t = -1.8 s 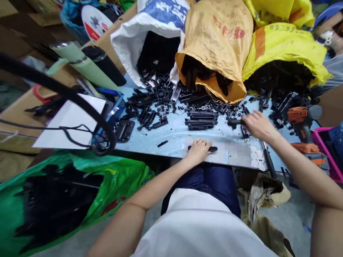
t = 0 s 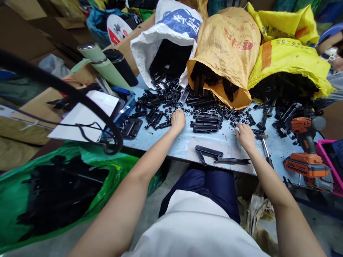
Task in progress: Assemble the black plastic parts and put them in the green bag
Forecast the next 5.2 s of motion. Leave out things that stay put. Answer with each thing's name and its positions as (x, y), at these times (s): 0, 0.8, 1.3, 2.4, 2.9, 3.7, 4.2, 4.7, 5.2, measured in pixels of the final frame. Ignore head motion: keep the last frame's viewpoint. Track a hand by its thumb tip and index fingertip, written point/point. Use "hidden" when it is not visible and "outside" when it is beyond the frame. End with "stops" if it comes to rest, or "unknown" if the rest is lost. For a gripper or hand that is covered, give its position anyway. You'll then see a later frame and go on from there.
black plastic channel housing: (209, 151) (209, 151) (209, 151) (212, 155) (214, 155) (207, 148) (200, 134) stops
long black plastic lever: (233, 161) (233, 161) (233, 161) (232, 161) (229, 160) (215, 153) hidden hidden hidden
black plastic channel housing: hidden hidden hidden hidden hidden hidden (195, 101) (220, 153) (219, 151)
short black plastic link: hidden hidden hidden hidden hidden hidden hidden (175, 119) (209, 142)
left hand: (181, 116)/(183, 115) (198, 146)/(199, 147) (198, 149)/(202, 147) (219, 166)/(218, 152) (216, 159)/(211, 153) (212, 159)/(214, 147) (172, 125)/(172, 120) (173, 116)/(177, 117) (207, 143)/(210, 139)
right hand: (235, 131)/(235, 129) (232, 124)/(231, 123) (231, 121)/(230, 119) (222, 164)/(221, 153) (226, 163)/(234, 160) (220, 123)/(217, 119) (202, 106)/(201, 103) (226, 154)/(221, 148) (219, 142)/(214, 135)

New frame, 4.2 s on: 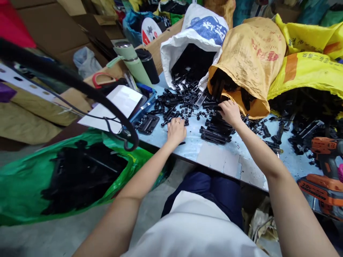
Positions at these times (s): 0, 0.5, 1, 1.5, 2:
black plastic channel housing: (213, 106) (231, 162) (231, 159) (233, 156) (227, 162)
short black plastic link: hidden (191, 121) (222, 148) (226, 152) (215, 154)
left hand: (187, 126)/(187, 122) (190, 117)/(193, 120) (220, 150)/(223, 146) (225, 155)/(228, 147) (215, 154)/(217, 147)
right hand: (218, 111)/(218, 109) (238, 164)/(233, 157) (232, 151)/(227, 143) (229, 159)/(226, 146) (236, 150)/(234, 142)

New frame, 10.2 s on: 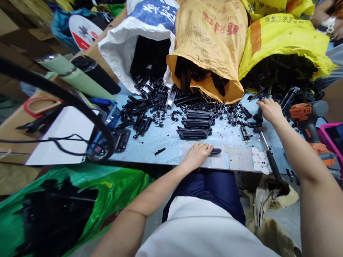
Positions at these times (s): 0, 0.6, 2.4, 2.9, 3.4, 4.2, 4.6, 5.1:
black plastic channel housing: (212, 151) (210, 151) (207, 151) (207, 151) (206, 151) (209, 152) (213, 156) (226, 216)
long black plastic lever: (260, 113) (246, 121) (226, 159) (226, 159) (226, 159) (224, 159) (228, 160) (239, 227)
right hand: (261, 108)/(255, 106) (249, 126)/(248, 123) (223, 118)/(222, 118) (221, 140)/(221, 141) (219, 153)/(216, 152) (220, 161)/(217, 147) (230, 164)/(239, 161) unknown

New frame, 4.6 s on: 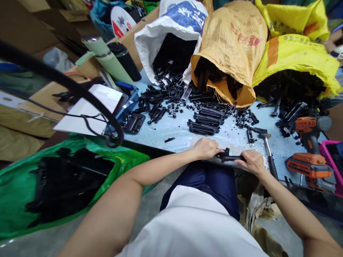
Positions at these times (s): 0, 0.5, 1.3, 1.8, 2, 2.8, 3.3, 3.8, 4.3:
black plastic channel housing: (219, 153) (228, 203) (198, 131) (196, 134) stops
long black plastic lever: (234, 157) (243, 209) hidden hidden hidden hidden hidden hidden hidden
black plastic channel housing: hidden hidden hidden hidden (234, 96) (224, 147) (224, 150) (225, 147) (223, 147)
short black plastic link: hidden hidden hidden hidden (152, 121) (205, 147) (216, 143) (219, 145) hidden
left hand: (223, 152)/(213, 150) (209, 207)/(225, 185) (205, 139)/(204, 125) (172, 106)/(170, 104) (161, 110)/(161, 109) (206, 150)/(208, 146) (215, 146)/(219, 139) (216, 147)/(220, 140) (218, 145)/(223, 138)

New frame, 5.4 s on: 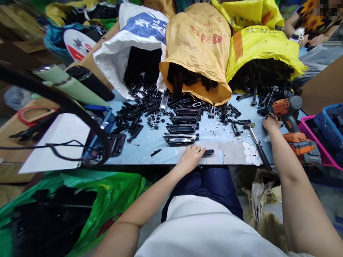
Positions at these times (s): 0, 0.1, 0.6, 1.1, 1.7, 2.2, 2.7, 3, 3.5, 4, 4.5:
black plastic channel housing: (205, 153) (205, 153) (202, 152) (200, 157) (198, 156) (198, 155) (198, 156) (198, 156) (203, 154) stops
long black plastic lever: (265, 113) (264, 114) (250, 129) (216, 159) (219, 155) (218, 152) (219, 153) (217, 153) (221, 157) (227, 155) (227, 155)
left hand: (198, 154)/(205, 150) (198, 154)/(205, 150) (201, 154)/(205, 149) (211, 164)/(207, 151) (207, 162)/(203, 152) (206, 159)/(203, 151) (208, 159)/(204, 153) (209, 160)/(203, 152) (214, 129)/(215, 126) (212, 126)/(212, 126) (182, 147)/(180, 149)
right hand: (264, 120)/(267, 118) (261, 122)/(266, 120) (252, 135)/(251, 133) (213, 163)/(216, 159) (211, 158)/(214, 157) (210, 156)/(214, 154) (211, 157)/(215, 155) (210, 156)/(214, 153) (219, 160)/(221, 156) (241, 122)/(240, 121) (237, 117)/(235, 114)

